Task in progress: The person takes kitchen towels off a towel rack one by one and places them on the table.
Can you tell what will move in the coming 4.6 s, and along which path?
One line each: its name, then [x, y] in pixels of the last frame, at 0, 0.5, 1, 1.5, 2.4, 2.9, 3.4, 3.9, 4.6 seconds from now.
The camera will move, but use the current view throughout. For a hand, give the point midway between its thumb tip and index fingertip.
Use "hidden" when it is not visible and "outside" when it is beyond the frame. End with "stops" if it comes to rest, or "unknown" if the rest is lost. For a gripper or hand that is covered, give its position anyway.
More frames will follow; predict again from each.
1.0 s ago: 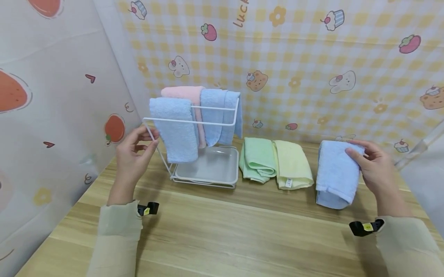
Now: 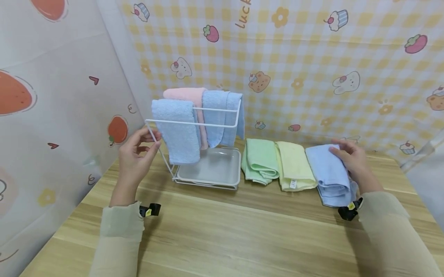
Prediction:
folded blue towel: [330, 174] [333, 178] [335, 181] [340, 165] [329, 171] [329, 172] [338, 172] stops
right hand: [329, 143] [334, 155] [331, 161] [343, 146] [330, 156] [335, 156] [326, 140] [288, 118] [240, 94]

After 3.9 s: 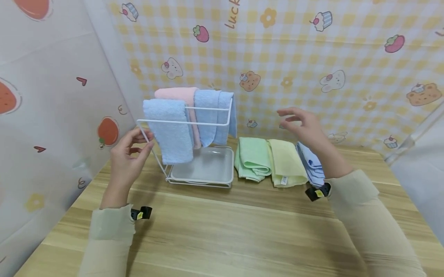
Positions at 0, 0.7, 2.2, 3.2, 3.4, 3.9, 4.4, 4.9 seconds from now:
long blue towel: [171, 132] [171, 132] [171, 132] [179, 133] [179, 132] [176, 122] [186, 120] [207, 113]
right hand: [278, 115] [231, 93] [166, 110] [175, 107] [174, 107] [174, 94] [190, 94] [219, 89]

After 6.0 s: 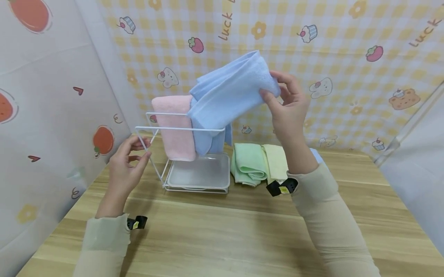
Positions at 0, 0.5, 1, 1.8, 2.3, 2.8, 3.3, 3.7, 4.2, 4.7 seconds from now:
long blue towel: [232, 91] [254, 86] [274, 102] [278, 163] [269, 205] [256, 201] stops
right hand: [264, 80] [287, 76] [305, 85] [295, 139] [276, 173] [257, 171] [253, 172] [255, 175] [254, 158] [240, 118]

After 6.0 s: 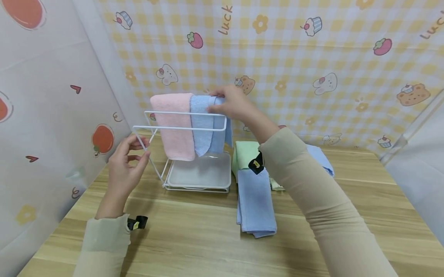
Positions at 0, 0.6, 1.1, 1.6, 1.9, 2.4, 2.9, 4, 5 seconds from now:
loosely folded blue towel: [210, 125] [211, 121] [209, 115] [211, 110] [215, 101] [229, 92] [246, 88] [303, 131] [310, 200]
right hand: [205, 102] [209, 101] [212, 93] [219, 89] [228, 82] [250, 75] [269, 77] [321, 109] [316, 168]

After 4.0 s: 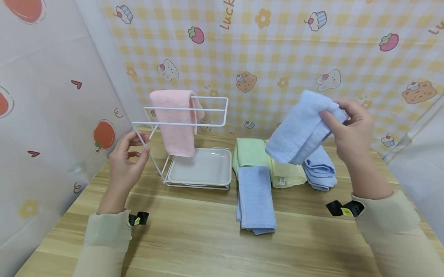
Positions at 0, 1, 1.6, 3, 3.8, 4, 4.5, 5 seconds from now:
loosely folded blue towel: [305, 129] [305, 195] [298, 200] [292, 202] [288, 209] stops
right hand: [323, 106] [317, 167] [300, 174] [289, 174] [278, 153] [267, 145] [241, 117] [203, 93]

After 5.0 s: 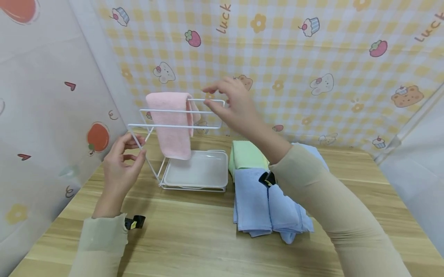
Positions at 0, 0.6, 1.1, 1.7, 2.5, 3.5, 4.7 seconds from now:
pink towel: [171, 125] [171, 125] [171, 125] [180, 125] [186, 121] [198, 112] [237, 84]
right hand: [200, 96] [174, 96] [175, 103] [185, 100] [187, 94] [208, 85] [273, 77]

